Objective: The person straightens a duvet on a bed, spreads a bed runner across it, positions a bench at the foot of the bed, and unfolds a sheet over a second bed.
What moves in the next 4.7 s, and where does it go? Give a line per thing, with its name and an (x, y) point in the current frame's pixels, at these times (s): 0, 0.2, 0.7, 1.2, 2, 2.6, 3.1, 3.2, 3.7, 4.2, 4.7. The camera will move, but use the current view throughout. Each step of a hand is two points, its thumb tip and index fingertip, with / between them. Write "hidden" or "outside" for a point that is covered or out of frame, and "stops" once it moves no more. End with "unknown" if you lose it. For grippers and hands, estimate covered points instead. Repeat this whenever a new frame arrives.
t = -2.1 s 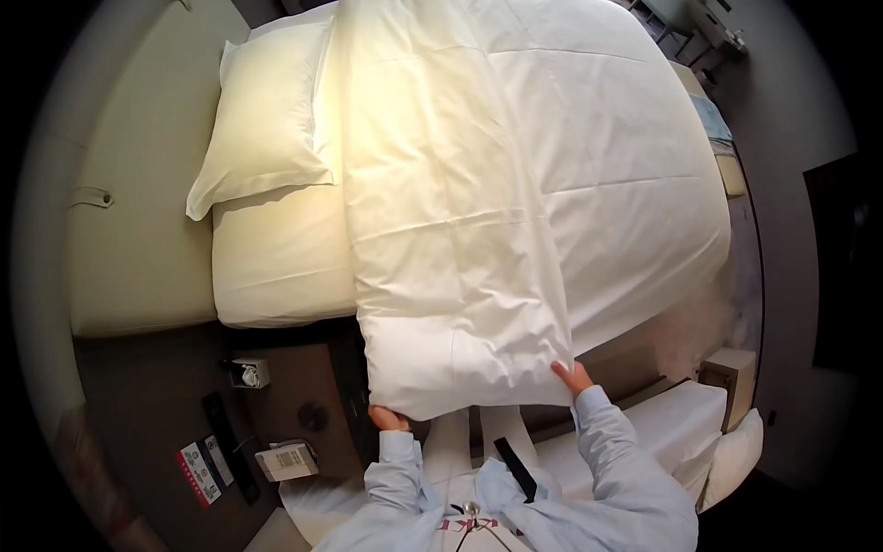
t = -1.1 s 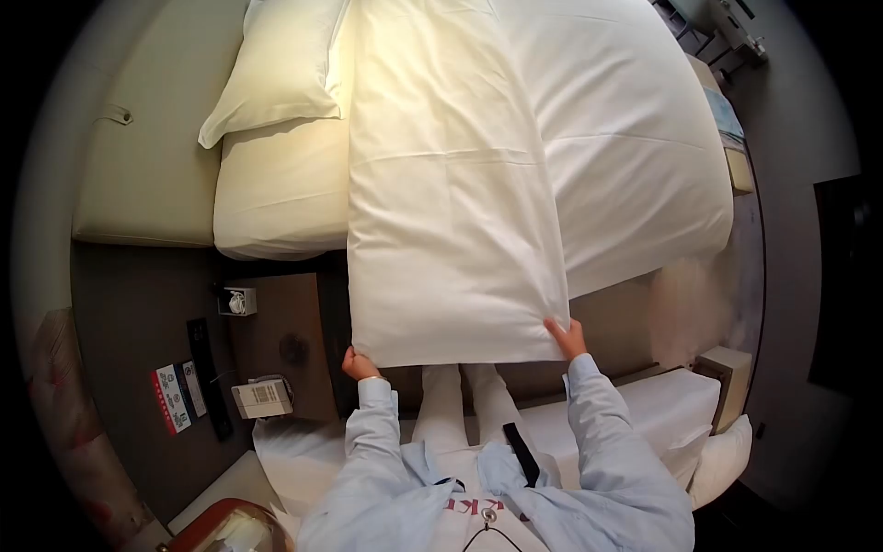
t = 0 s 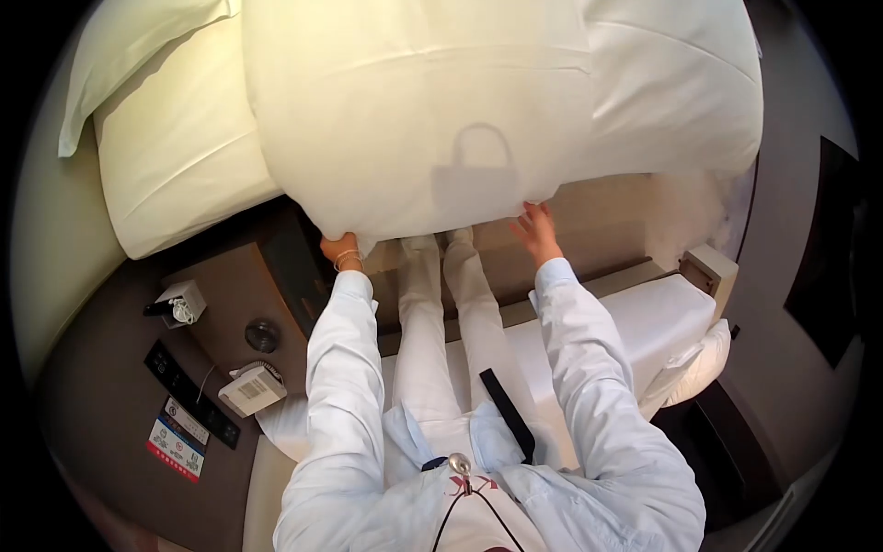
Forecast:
white duvet: (497, 76) (501, 54) (534, 46) (606, 54) (648, 85) (668, 41) (698, 53) (711, 64) (702, 59) (724, 76) (730, 77)
left hand: (344, 234)/(335, 226) (354, 240)/(351, 247) (473, 211)/(468, 208) (593, 202)/(591, 198) (610, 190)/(608, 189) (682, 181)/(682, 178) (719, 157)/(719, 158) (723, 156)/(724, 157) (741, 159)/(742, 159) (759, 143)/(759, 141) (738, 149)/(739, 148)
right hand: (526, 208)/(538, 204) (556, 202)/(556, 201) (613, 158)/(599, 147) (645, 204)/(635, 207) (652, 199)/(640, 206) (665, 180)/(650, 172) (697, 164)/(687, 156) (708, 166)/(699, 159) (693, 169)/(687, 153) (709, 191)/(701, 186) (735, 171)/(727, 168)

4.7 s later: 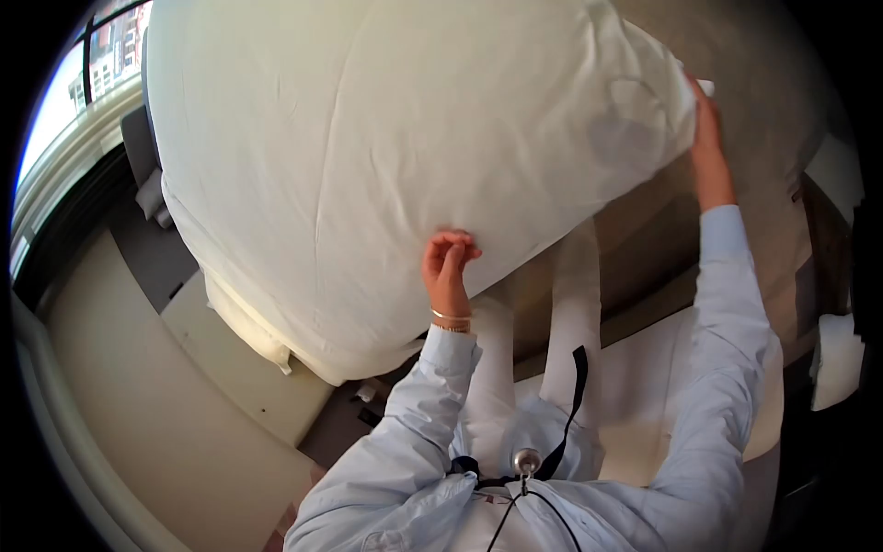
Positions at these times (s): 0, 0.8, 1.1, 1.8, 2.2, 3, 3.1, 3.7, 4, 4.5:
white duvet: (338, 159) (287, 212) (365, 145) (365, 145) (325, 154) (259, 116) stops
left hand: (460, 243)/(458, 239) (386, 285)/(353, 269) (430, 337)/(426, 327) (419, 355)/(409, 333) (338, 311)/(333, 319) unknown
right hand: (690, 77)/(677, 78) (503, 259)/(495, 263) (327, 308)/(318, 311) (578, 168)/(593, 132) (377, 257)/(343, 251) unknown

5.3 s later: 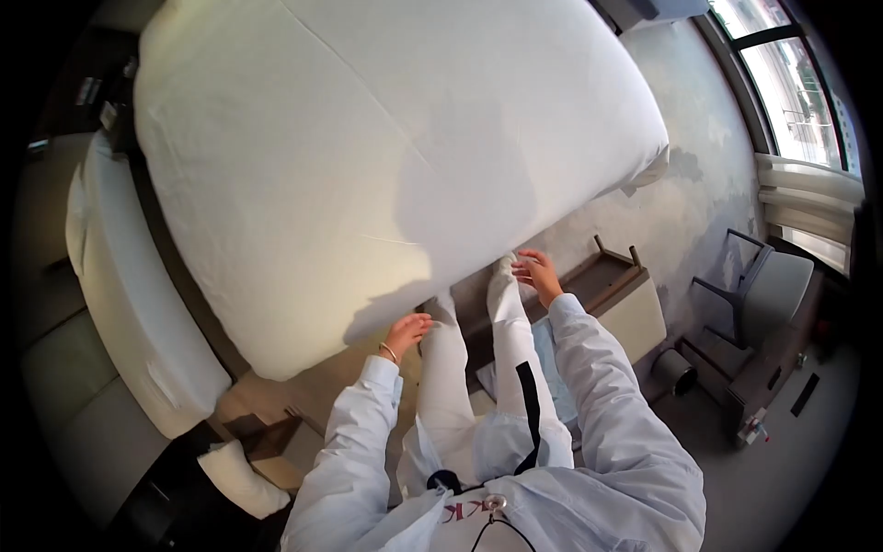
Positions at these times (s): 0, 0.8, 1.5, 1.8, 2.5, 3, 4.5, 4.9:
white duvet: (373, 138) (417, 201) (397, 215) (396, 238) (390, 246) (423, 267) (394, 188) (404, 200)
left hand: (420, 319)/(426, 315) (386, 294)/(391, 284) (392, 413)/(391, 396) (381, 421)/(378, 406) (379, 408)/(378, 395) (361, 438)/(357, 420) (382, 295)/(379, 289) (393, 328)/(391, 324)
right hand: (526, 262)/(521, 254) (510, 222)/(497, 222) (606, 259)/(589, 239) (642, 284)/(637, 265) (645, 286)/(639, 285) (669, 267)/(658, 254) (517, 227)/(523, 203) (538, 232)/(533, 228)

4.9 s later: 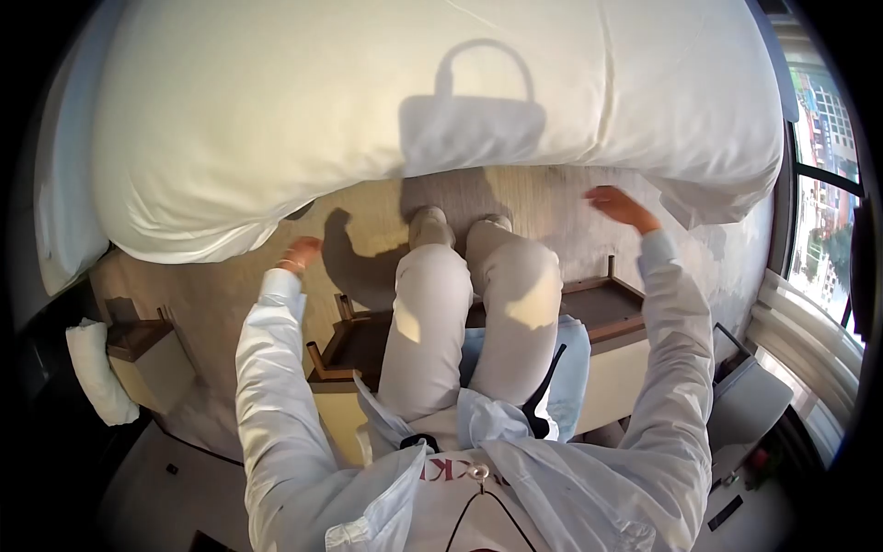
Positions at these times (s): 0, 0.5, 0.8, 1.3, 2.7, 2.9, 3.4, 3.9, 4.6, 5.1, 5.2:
white duvet: (435, 69) outside outside stops
blue patterned bed runner: (568, 373) (568, 373) (568, 373) (561, 389) (673, 474) (776, 513) hidden hidden hidden hidden hidden
left hand: (320, 248)/(320, 242) (266, 211)/(254, 197) (353, 273)/(355, 248) (479, 323)/(494, 307) (657, 412)/(642, 419) (698, 402)/(684, 384) (751, 20)/(727, 129) unknown
right hand: (598, 204)/(591, 197) (637, 178)/(635, 160) (642, 281)/(651, 259) (581, 380)/(613, 365) (673, 496)/(668, 497) unknown

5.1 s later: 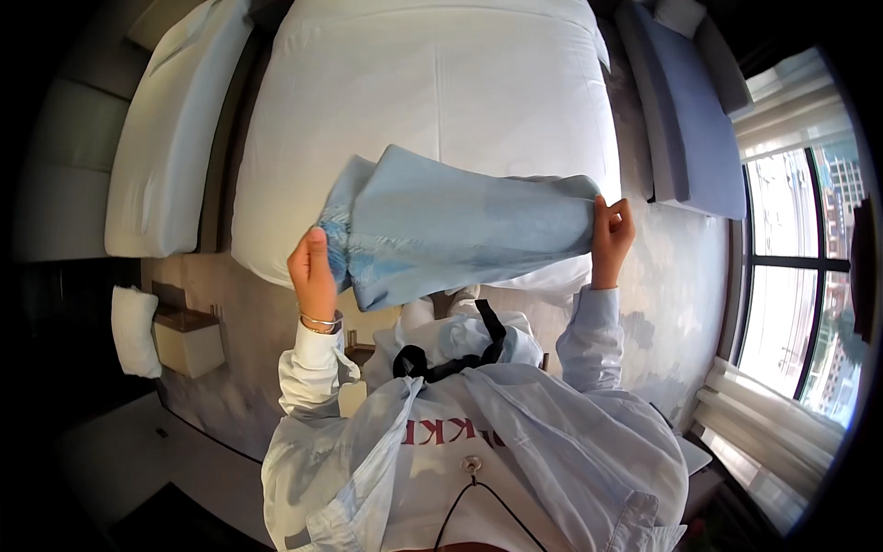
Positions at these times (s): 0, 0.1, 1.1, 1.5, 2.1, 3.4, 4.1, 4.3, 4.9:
blue patterned bed runner: (462, 228) (460, 229) (440, 233) (448, 235) (401, 224) (403, 160) (447, 175) stops
left hand: (317, 230)/(322, 256) (312, 213)/(318, 241) (182, 200)/(195, 196) (252, 205)/(263, 215) (183, 199)/(191, 208) (257, 227)/(263, 227) (309, 216)/(310, 215) (359, 189)/(362, 185) (612, 260)/(615, 255)
right hand: (604, 200)/(611, 225) (610, 205)/(615, 229) (624, 133)/(632, 128) (391, 173)/(381, 163) (354, 111)/(356, 112) (303, 64)/(310, 62) (403, 148)/(400, 134) (509, 202)/(502, 189) (682, 367)/(682, 358)

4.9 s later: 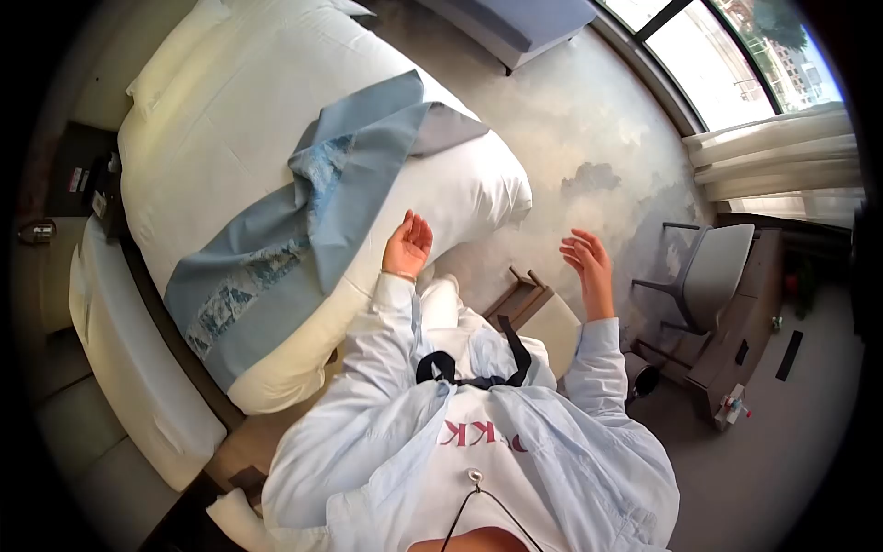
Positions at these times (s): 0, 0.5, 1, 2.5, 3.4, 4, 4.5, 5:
blue patterned bed runner: (304, 221) (308, 229) (340, 208) (347, 210) (349, 118) (350, 132) (368, 110) (372, 94)
left hand: (409, 222)/(410, 213) (363, 183)/(373, 183) (382, 161)/(383, 154) (469, 125)/(469, 135) (489, 72)/(491, 80) (475, 121)/(477, 131) (454, 145)/(456, 151) (455, 130)/(453, 134)
right hand: (580, 244)/(575, 233) (579, 148)/(572, 145) (489, 67)/(480, 64) (403, 94)/(403, 99) outside/(395, 1) (351, 42)/(343, 46) (332, 62)/(331, 59) (335, 52)/(336, 50)

